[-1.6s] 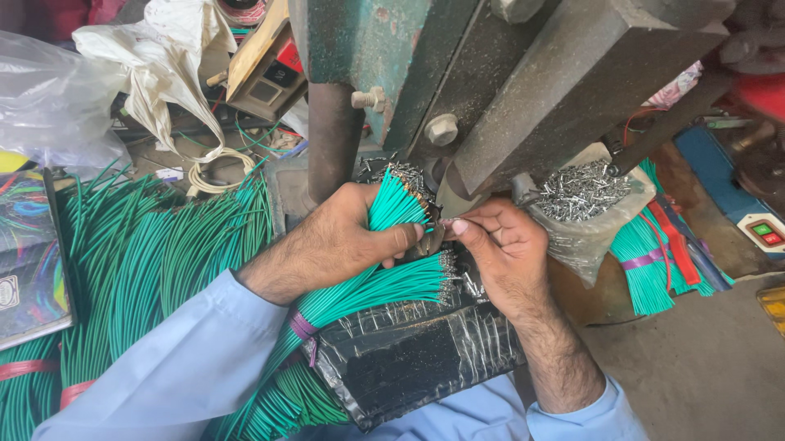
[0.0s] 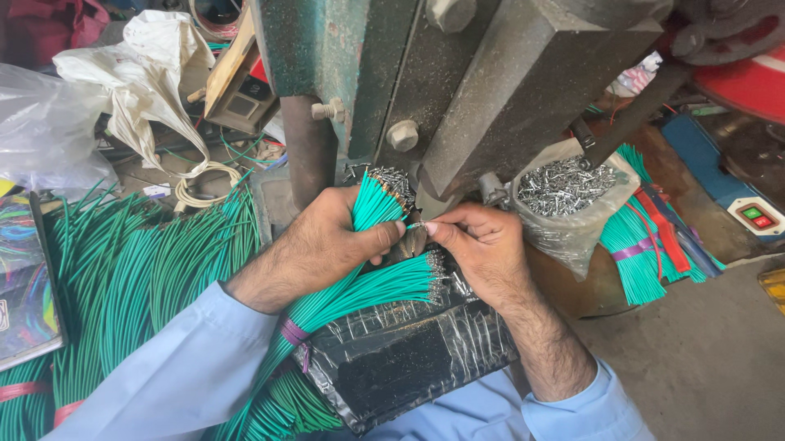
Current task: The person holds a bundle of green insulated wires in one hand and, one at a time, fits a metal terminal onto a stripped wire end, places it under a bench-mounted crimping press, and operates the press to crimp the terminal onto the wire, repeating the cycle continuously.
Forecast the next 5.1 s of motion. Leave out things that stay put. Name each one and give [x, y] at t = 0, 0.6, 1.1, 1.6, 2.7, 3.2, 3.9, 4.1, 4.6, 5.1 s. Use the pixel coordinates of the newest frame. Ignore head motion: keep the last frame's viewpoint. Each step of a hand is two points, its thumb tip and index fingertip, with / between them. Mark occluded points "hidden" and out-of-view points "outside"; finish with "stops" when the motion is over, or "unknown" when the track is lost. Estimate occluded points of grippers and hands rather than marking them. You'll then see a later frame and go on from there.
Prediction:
small metal terminal: hidden hidden [467, 263] [462, 266] [461, 260] [428, 227] [423, 225] hidden hidden hidden
left hand: [396, 231]/[394, 238] [402, 241]/[401, 246] [403, 241]/[401, 246] [403, 243]/[400, 248] [406, 247]/[406, 247] [397, 242]/[397, 244] [405, 235]/[398, 239] [402, 235]/[396, 239] [403, 247]/[399, 245] [404, 244]/[397, 245]
right hand: [430, 228]/[428, 223] [489, 261]/[483, 248] [475, 266]/[471, 252] [469, 270]/[467, 256] [477, 268]/[476, 261] [443, 234]/[438, 226] [434, 228]/[431, 225] [434, 228]/[428, 223] [461, 288]/[461, 276] [457, 294]/[461, 281]

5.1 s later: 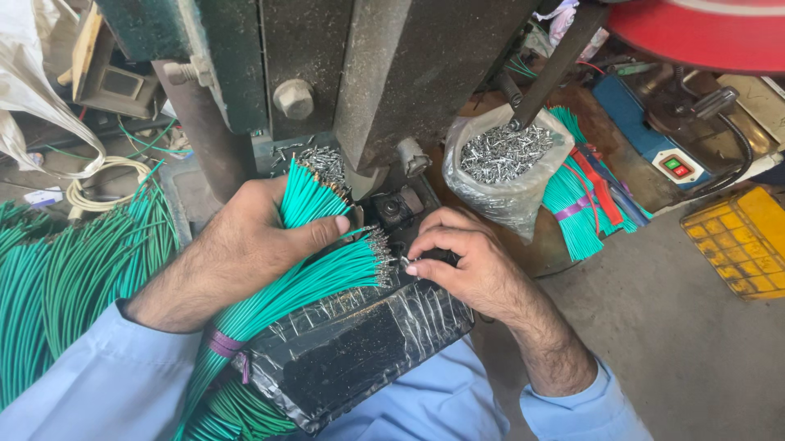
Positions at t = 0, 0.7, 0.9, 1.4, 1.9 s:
small metal terminal: [405, 261] [369, 199] [364, 201] [370, 207] [378, 214]
left hand: [348, 226]/[341, 228] [337, 217]/[336, 214] [334, 213]/[335, 210] [339, 213]/[335, 215] [353, 227]/[346, 235]
right hand: [412, 272]/[415, 258] [385, 204]/[381, 194] [374, 203]/[370, 198] [375, 206]/[375, 206] [423, 262]/[415, 251]

